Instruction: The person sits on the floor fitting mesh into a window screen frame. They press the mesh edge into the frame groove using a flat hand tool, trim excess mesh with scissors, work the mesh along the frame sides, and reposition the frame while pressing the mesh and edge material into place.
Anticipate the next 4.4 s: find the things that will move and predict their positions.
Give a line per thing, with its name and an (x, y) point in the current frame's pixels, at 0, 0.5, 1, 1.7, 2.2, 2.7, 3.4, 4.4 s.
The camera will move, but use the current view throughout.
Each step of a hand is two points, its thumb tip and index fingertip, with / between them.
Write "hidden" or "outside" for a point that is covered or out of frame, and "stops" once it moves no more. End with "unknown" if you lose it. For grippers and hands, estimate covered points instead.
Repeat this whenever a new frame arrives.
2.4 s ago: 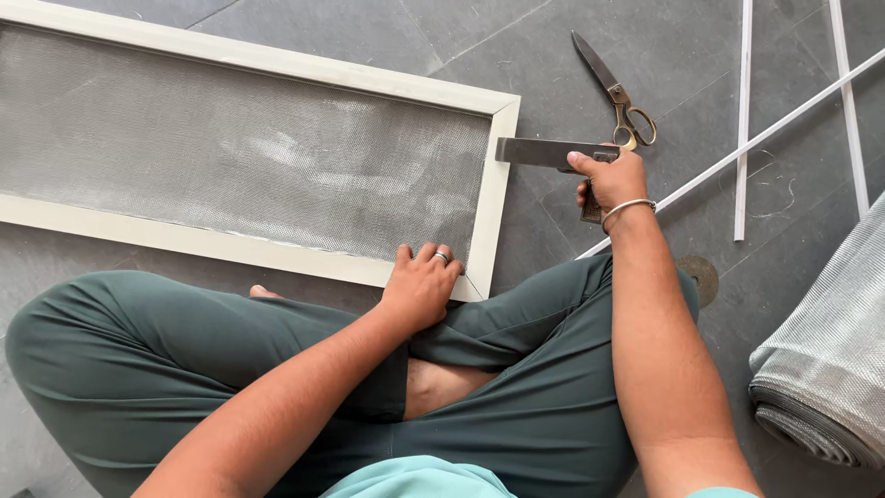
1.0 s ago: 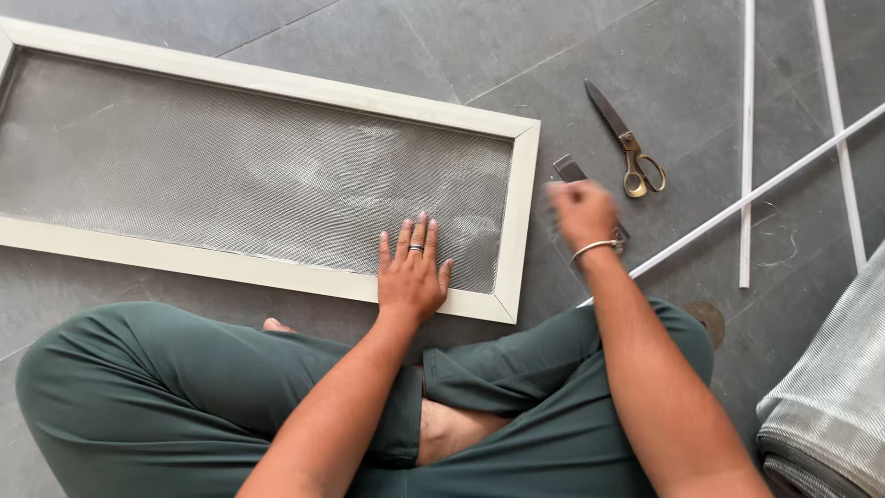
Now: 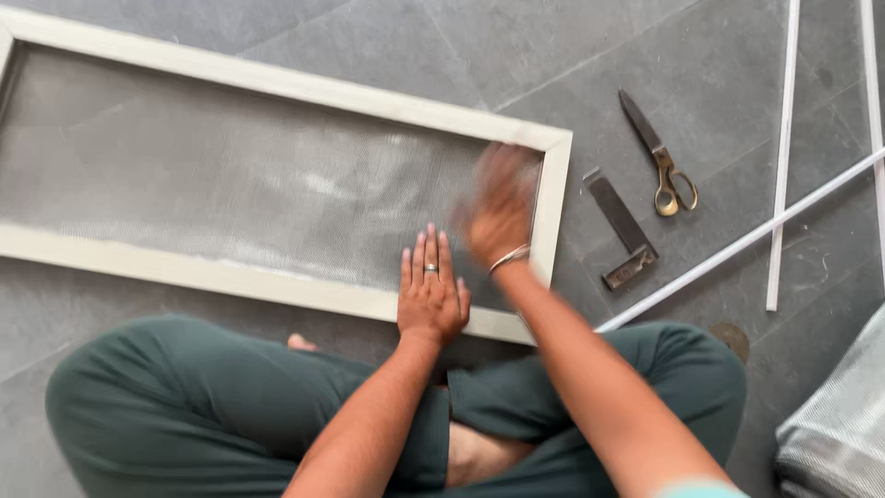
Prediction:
cream window screen frame with mesh: (270, 177) (270, 177) (270, 177) (270, 177) (276, 173) (284, 169) (281, 192) outside
dark metal L-shaped try square: (622, 228) (622, 228) (622, 228) (622, 228) hidden hidden (598, 192) hidden
brass-handled scissors: (661, 156) (661, 156) (661, 156) (662, 176) (563, 52) outside stops
left hand: (459, 285)/(438, 235) (460, 280)/(438, 232) (458, 280)/(438, 232) (449, 195)/(444, 170) unknown
right hand: (460, 185)/(515, 126) (516, 122)/(589, 50) (466, 193)/(507, 141) (638, 187)/(661, 179) (554, 66)/(567, 55) (194, 263)/(172, 249) (567, 197)/(607, 174) (382, 23)/(391, 34)

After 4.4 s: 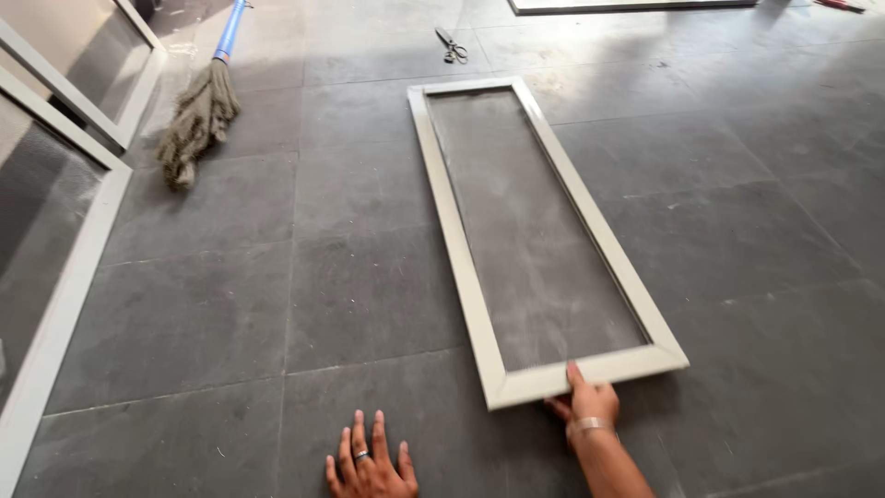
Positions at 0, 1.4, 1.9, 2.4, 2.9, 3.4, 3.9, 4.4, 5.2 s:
cream window screen frame with mesh: (526, 214) (621, 486) (573, 428) (460, 469) (446, 461) stops
left hand: (403, 440)/(373, 406) outside outside outside outside outside outside outside outside
right hand: (569, 347)/(571, 353) outside outside outside outside outside outside outside outside

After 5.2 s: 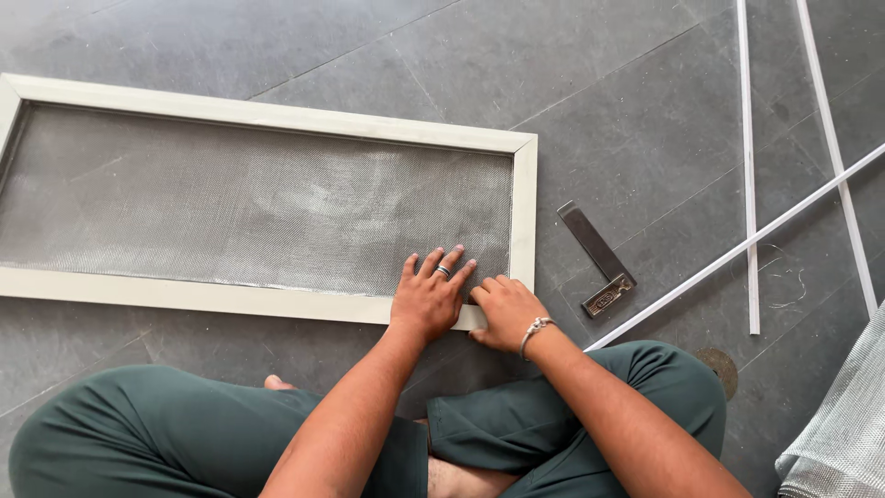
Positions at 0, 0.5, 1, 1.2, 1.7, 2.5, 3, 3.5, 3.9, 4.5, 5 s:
dark metal L-shaped try square: (597, 253) (600, 253) (635, 212) (571, 195) (505, 189) (506, 170) (492, 185) (485, 167) (509, 176) (505, 176) (501, 168)
left hand: (458, 293)/(469, 262) (496, 342)/(485, 301) (503, 338)/(485, 301) (506, 339)/(491, 295) (511, 341)/(494, 308) (512, 346)/(500, 308) (515, 343)/(500, 304) stops
right hand: (472, 333)/(476, 303) (581, 281)/(637, 271) (623, 235)/(635, 224) (581, 220)/(582, 198) (509, 218)/(502, 198) (520, 192)/(505, 176) (494, 212)/(486, 193) (486, 192)/(480, 180) (513, 203)/(505, 185) (504, 202)/(497, 183) (508, 192)/(499, 184)

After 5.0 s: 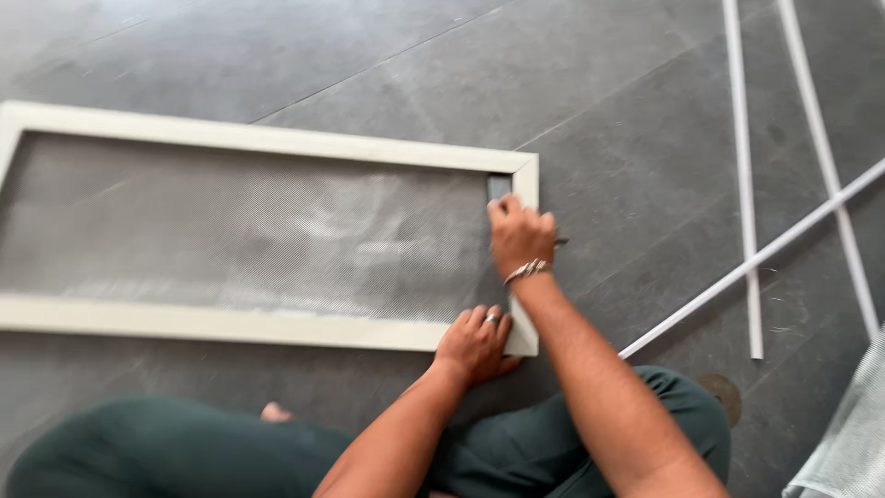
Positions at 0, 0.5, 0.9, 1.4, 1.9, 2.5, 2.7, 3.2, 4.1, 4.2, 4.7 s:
cream window screen frame with mesh: (256, 232) (300, 257) (303, 249) (306, 262) (312, 256) (304, 257) (310, 266) (311, 267) (286, 291) stops
dark metal L-shaped try square: (501, 191) (642, 240) (547, 241) (504, 321) (474, 350) (507, 341) (519, 343) (454, 325) (457, 372) (462, 369) (396, 341)
left hand: (518, 361)/(502, 322) (549, 376)/(542, 334) (445, 340)/(436, 332) (449, 395)/(435, 352) (443, 397)/(436, 358) (443, 386)/(435, 350) (412, 381)/(407, 357) (413, 364)/(406, 362) (430, 222)/(426, 190) (430, 214)/(431, 185) (435, 207)/(440, 188)
right hand: (509, 215)/(499, 207) (647, 241)/(657, 236) (571, 239)/(577, 240) (498, 301)/(518, 295) (467, 336)/(478, 317) (507, 336)/(515, 321) (522, 327)/(530, 315) (453, 308)/(465, 303) (470, 360)/(467, 350) (477, 361)/(473, 348) (397, 330)/(399, 320)

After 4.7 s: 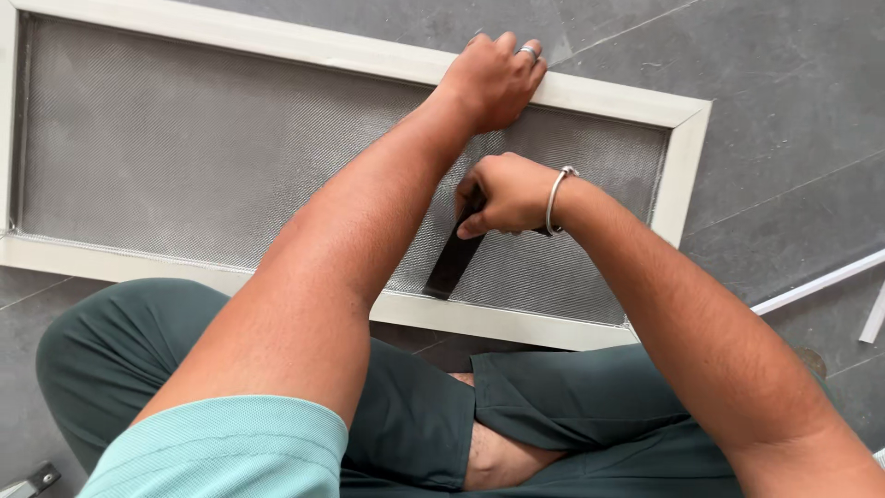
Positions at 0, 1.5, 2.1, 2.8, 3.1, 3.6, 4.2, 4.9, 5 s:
cream window screen frame with mesh: (332, 173) (399, 119) (409, 136) (405, 128) (413, 106) (420, 107) (412, 104) stops
dark metal L-shaped try square: (458, 255) (605, 268) (504, 204) (509, 225) (532, 199) (471, 168) (489, 195) (467, 169) (456, 179)
left hand: (521, 87)/(532, 59) (636, 140)/(652, 106) (449, 248)/(440, 232) (447, 248)/(451, 216) (443, 210)/(446, 173) (380, 168)/(340, 130) (383, 168)/(347, 129) stops
right hand: (462, 243)/(463, 230) (623, 258)/(622, 245) (509, 187)/(512, 186) (501, 222)/(504, 212) (541, 190)/(545, 183) (472, 158)/(476, 152) (494, 184)/(493, 176) (473, 148)/(475, 148) (459, 162)/(460, 155)

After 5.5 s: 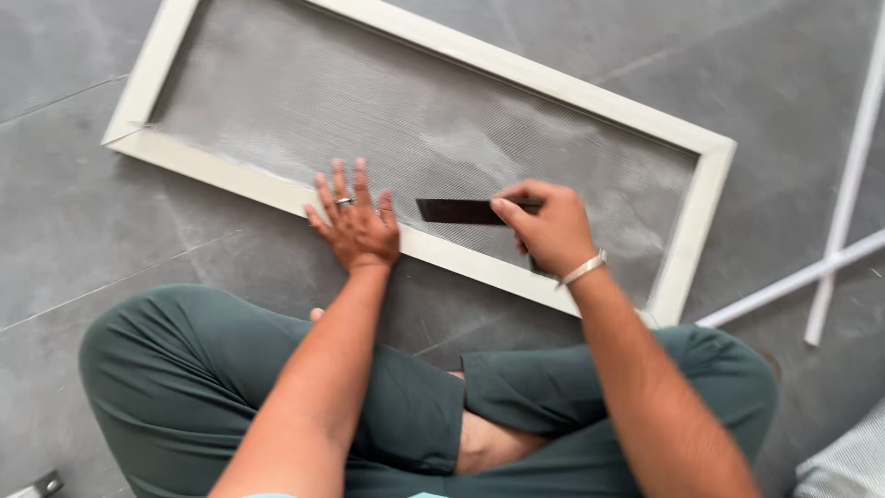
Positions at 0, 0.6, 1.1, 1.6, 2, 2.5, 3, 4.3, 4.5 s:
cream window screen frame with mesh: (422, 145) (423, 145) (436, 138) (433, 156) (429, 166) (439, 126) (445, 151) (433, 120) (451, 139)
dark metal L-shaped try square: (477, 212) (453, 296) (501, 288) (481, 202) (424, 226) (450, 178) (395, 181) (333, 154) (354, 122)
left hand: (385, 191)/(356, 160) (431, 265)/(439, 227) (450, 268)/(451, 225) (390, 198)/(370, 169) (384, 204)/(376, 177) (382, 169)/(364, 131) (331, 154)/(271, 141) (322, 164)/(275, 147) (273, 153)/(222, 142)
right hand: (496, 212)/(497, 213) (467, 271)/(472, 281) (516, 265)/(519, 269) (497, 189)/(498, 185) (427, 199)/(435, 189) (457, 162)/(461, 163) (402, 153)/(406, 142) (330, 126)/(334, 119) (356, 99)/(361, 101)

